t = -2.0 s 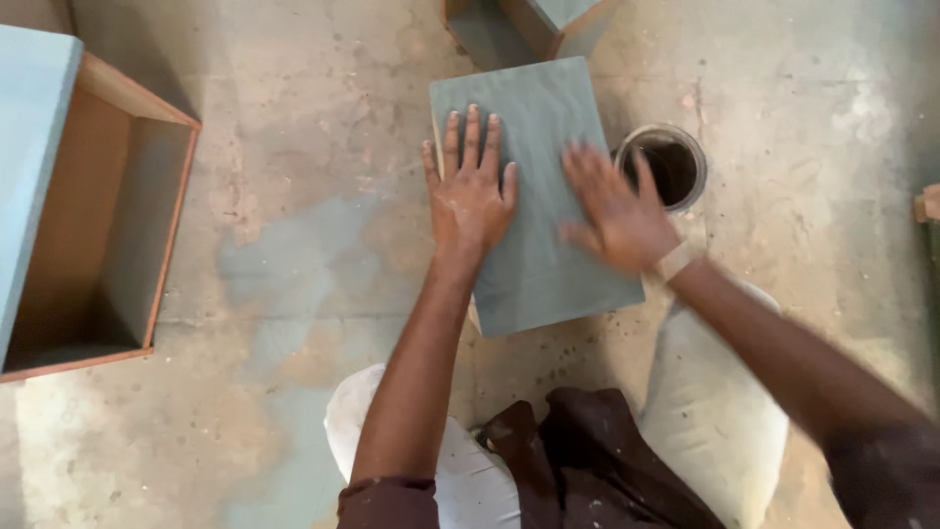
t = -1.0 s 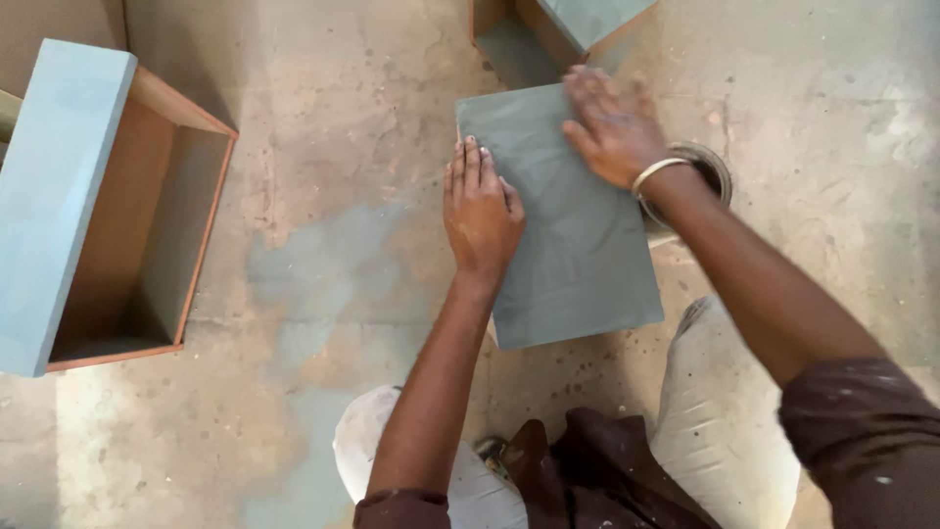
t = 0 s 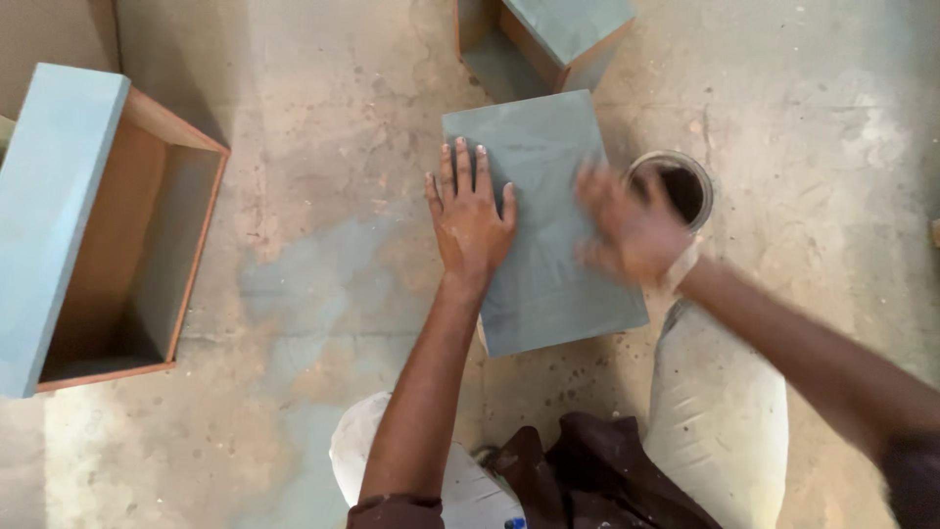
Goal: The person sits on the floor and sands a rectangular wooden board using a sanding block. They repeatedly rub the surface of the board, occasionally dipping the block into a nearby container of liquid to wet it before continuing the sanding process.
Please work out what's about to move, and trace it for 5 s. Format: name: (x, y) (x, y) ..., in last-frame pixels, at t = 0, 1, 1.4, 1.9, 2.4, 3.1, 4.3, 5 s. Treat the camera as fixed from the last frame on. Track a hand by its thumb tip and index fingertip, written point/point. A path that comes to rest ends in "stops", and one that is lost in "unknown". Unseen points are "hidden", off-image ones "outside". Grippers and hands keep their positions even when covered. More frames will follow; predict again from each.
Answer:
wooden drawer with wide blue-grey front: (545, 222) (552, 218) (558, 228) (534, 226) (549, 226) (556, 226) (423, 48) (404, 40)
round jar of dark water: (671, 193) (671, 193) (671, 193) (671, 193) (671, 193) (671, 193) (671, 193) (651, 180)
left hand: (508, 185)/(477, 147) (470, 153)/(473, 122) (477, 114)/(435, 66) (532, 183)/(494, 135) (526, 181)/(496, 139) (584, 370)/(580, 363) (346, 163)/(348, 146) (372, 209)/(381, 199)
right hand: (583, 255)/(585, 182) (521, 296)/(504, 215) (481, 216)/(476, 141) (583, 326)/(596, 241) (596, 378)/(571, 320) (603, 204)/(586, 213) outside (626, 223)/(647, 214)

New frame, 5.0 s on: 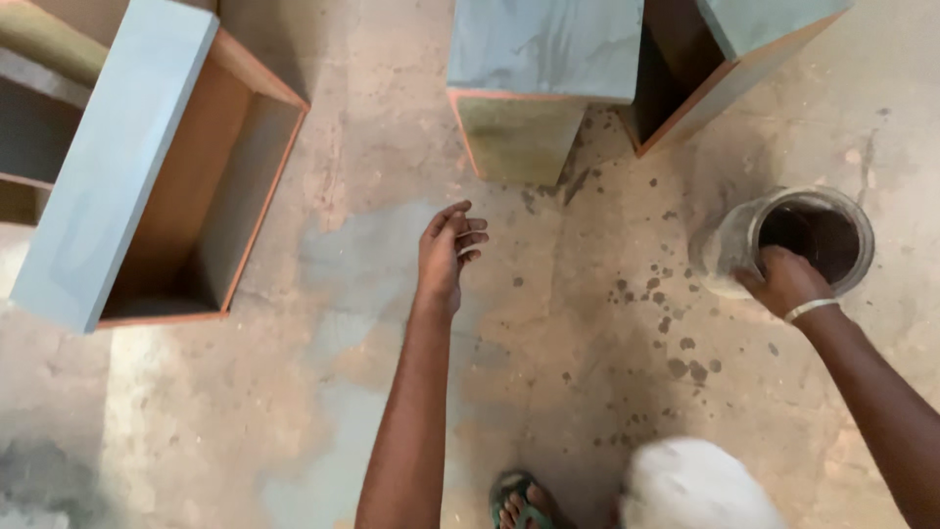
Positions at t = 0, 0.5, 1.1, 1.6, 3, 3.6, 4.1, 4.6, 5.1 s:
wooden drawer with long narrow blue front: (159, 173) (159, 173) (154, 164) (240, 197) (355, 256) (370, 241) (367, 232) (377, 238) (388, 241)
round jar of dark water: (793, 244) (701, 258) (530, 296) (498, 292) stops
small dark sanding block: hidden hidden hidden hidden (387, 321) (376, 341) (373, 348) (373, 348) (371, 323)
left hand: (455, 216)/(466, 205) (339, 257)/(350, 242) (132, 202)/(189, 182) (264, 239)/(299, 226) (367, 233)/(358, 205) (340, 211)/(334, 186) (322, 189)/(317, 166) (337, 180)/(327, 165) (356, 182)/(337, 162)
right hand: (736, 277)/(765, 271) (666, 276)/(686, 266) (577, 311)/(590, 293) (566, 300)/(563, 290) (397, 400)/(387, 338) (392, 410)/(365, 330) (393, 414)/(358, 338) (402, 407)/(357, 346) (400, 385)/(357, 326)

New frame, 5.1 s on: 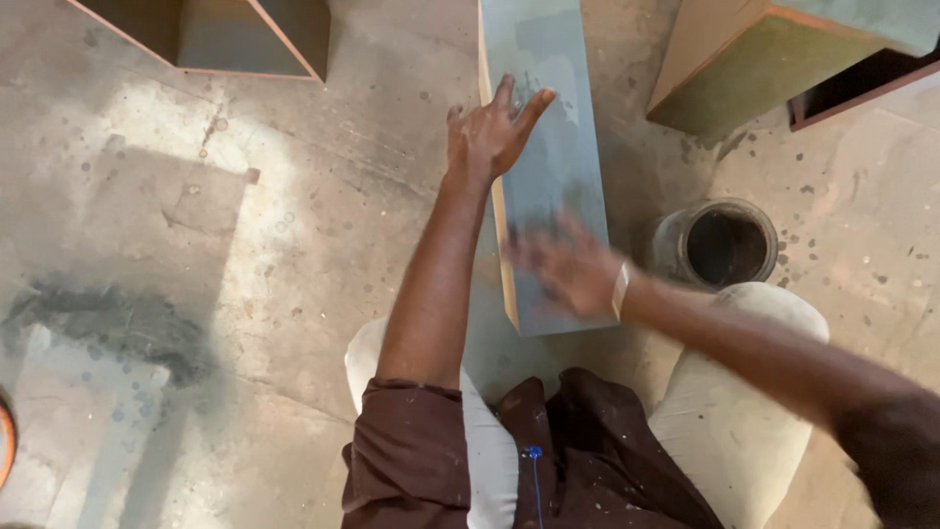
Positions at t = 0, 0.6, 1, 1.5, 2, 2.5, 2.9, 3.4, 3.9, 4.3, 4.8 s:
small dark sanding block: (515, 240) (519, 270) (521, 288) (494, 273) (485, 269) (519, 272) (551, 121) (551, 153) (551, 183) (549, 281) (516, 282)
left hand: (549, 96)/(503, 72) (564, 131)/(524, 89) (557, 142)/(529, 88) (559, 150)/(533, 94) (557, 151)/(535, 97) (545, 147)/(529, 99) (515, 132)/(513, 96) (509, 137)/(515, 96) (520, 133)/(515, 102) (523, 133)/(519, 102) (541, 141)/(519, 101)
right hand: (528, 303)/(505, 240) (507, 281)/(502, 217) (556, 329)/(519, 296) (542, 330)/(511, 290) (516, 346)/(502, 285) (504, 353)/(507, 286) (537, 216)/(543, 151) (539, 238)/(549, 171) (533, 270)/(542, 200) (566, 360)/(558, 296) (547, 338)/(527, 291)

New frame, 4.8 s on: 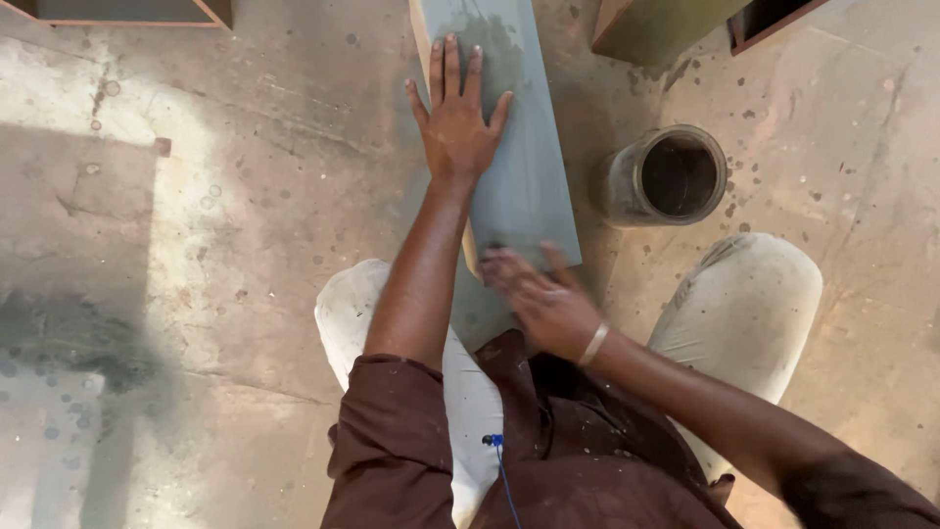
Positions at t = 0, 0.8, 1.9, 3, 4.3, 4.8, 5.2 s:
wooden drawer with long narrow blue front: (496, 135) (498, 125) (495, 115) (493, 106) (506, 112) (513, 120) (517, 121)
small dark sanding block: (492, 256) (502, 27) (503, 30) hidden hidden hidden hidden
left hand: (503, 96)/(472, 51) (463, 100)/(462, 53) (473, 117)/(460, 75) (539, 195)/(533, 144) (556, 148)/(544, 72) (568, 118)/(547, 38) (571, 67)/outside
right hand: (530, 309)/(504, 264) (494, 138)/(494, 70) (498, 127)/(505, 61) (568, 165)/(553, 144) (607, 190)/(570, 166) (604, 179)/(568, 162) (602, 179)/(566, 165)

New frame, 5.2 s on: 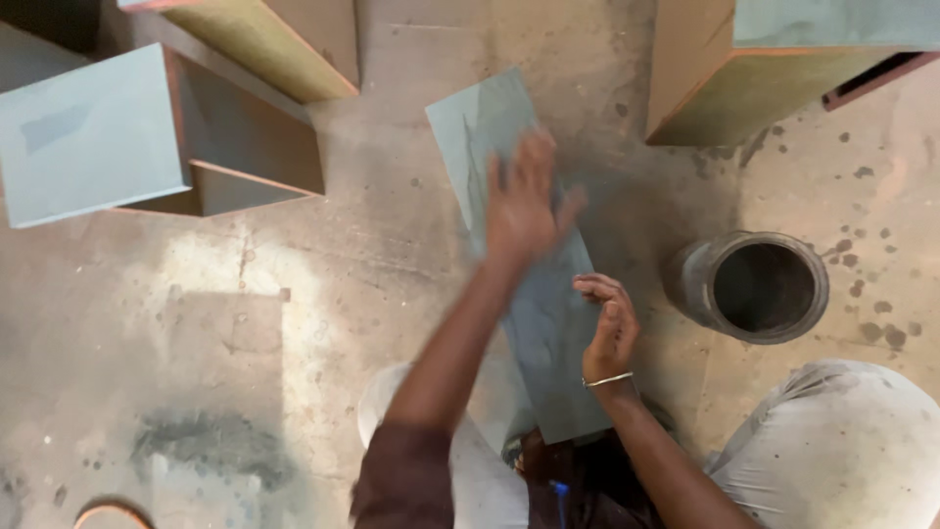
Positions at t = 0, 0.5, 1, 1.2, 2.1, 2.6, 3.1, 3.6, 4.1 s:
wooden drawer with long narrow blue front: (523, 257) (515, 249) (528, 256) (528, 252) (532, 248) (533, 241) (536, 239) stops
left hand: (578, 190)/(542, 132) (544, 174)/(513, 119) (537, 188)/(494, 140) (545, 221)/(498, 176) (542, 212)/(474, 183) (544, 195)/(472, 168) (547, 221)/(485, 194) (575, 284)/(512, 244) (571, 283)/(518, 241)
right hand: (616, 302)/(582, 287) (579, 215)/(567, 189) (555, 209)/(549, 176) (557, 204)/(552, 171) (549, 211)/(544, 182) (552, 206)/(544, 179) (557, 202)/(547, 176) (567, 199)/(550, 175) (581, 201)/(555, 175)

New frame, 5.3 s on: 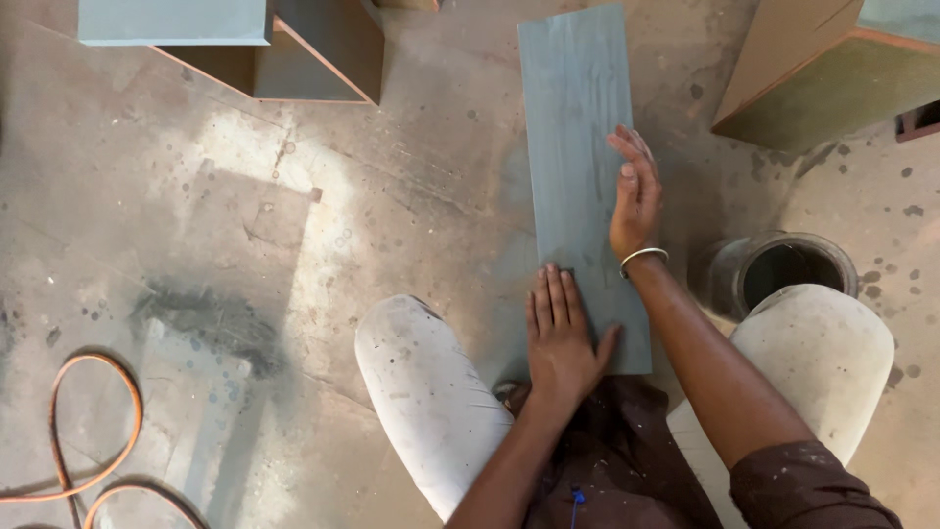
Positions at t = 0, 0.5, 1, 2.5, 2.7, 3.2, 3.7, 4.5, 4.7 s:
wooden drawer with long narrow blue front: (587, 191) (587, 194) (577, 199) (567, 202) (573, 195) (575, 200) (568, 205) (572, 207) (579, 206)
left hand: (611, 313)/(557, 262) (610, 375)/(565, 308) (610, 339)/(569, 278) (620, 112)/(611, 44) (610, 158)/(611, 88) (611, 120)/(595, 53) (617, 82)/(591, 18) (612, 74)/(562, 29) (585, 83)/(541, 36)
right hand: (627, 166)/(611, 142) (643, 169)/(620, 145) (643, 169)/(617, 145) (642, 189)/(628, 158) (643, 190)/(629, 158) (623, 197)/(613, 162) stops

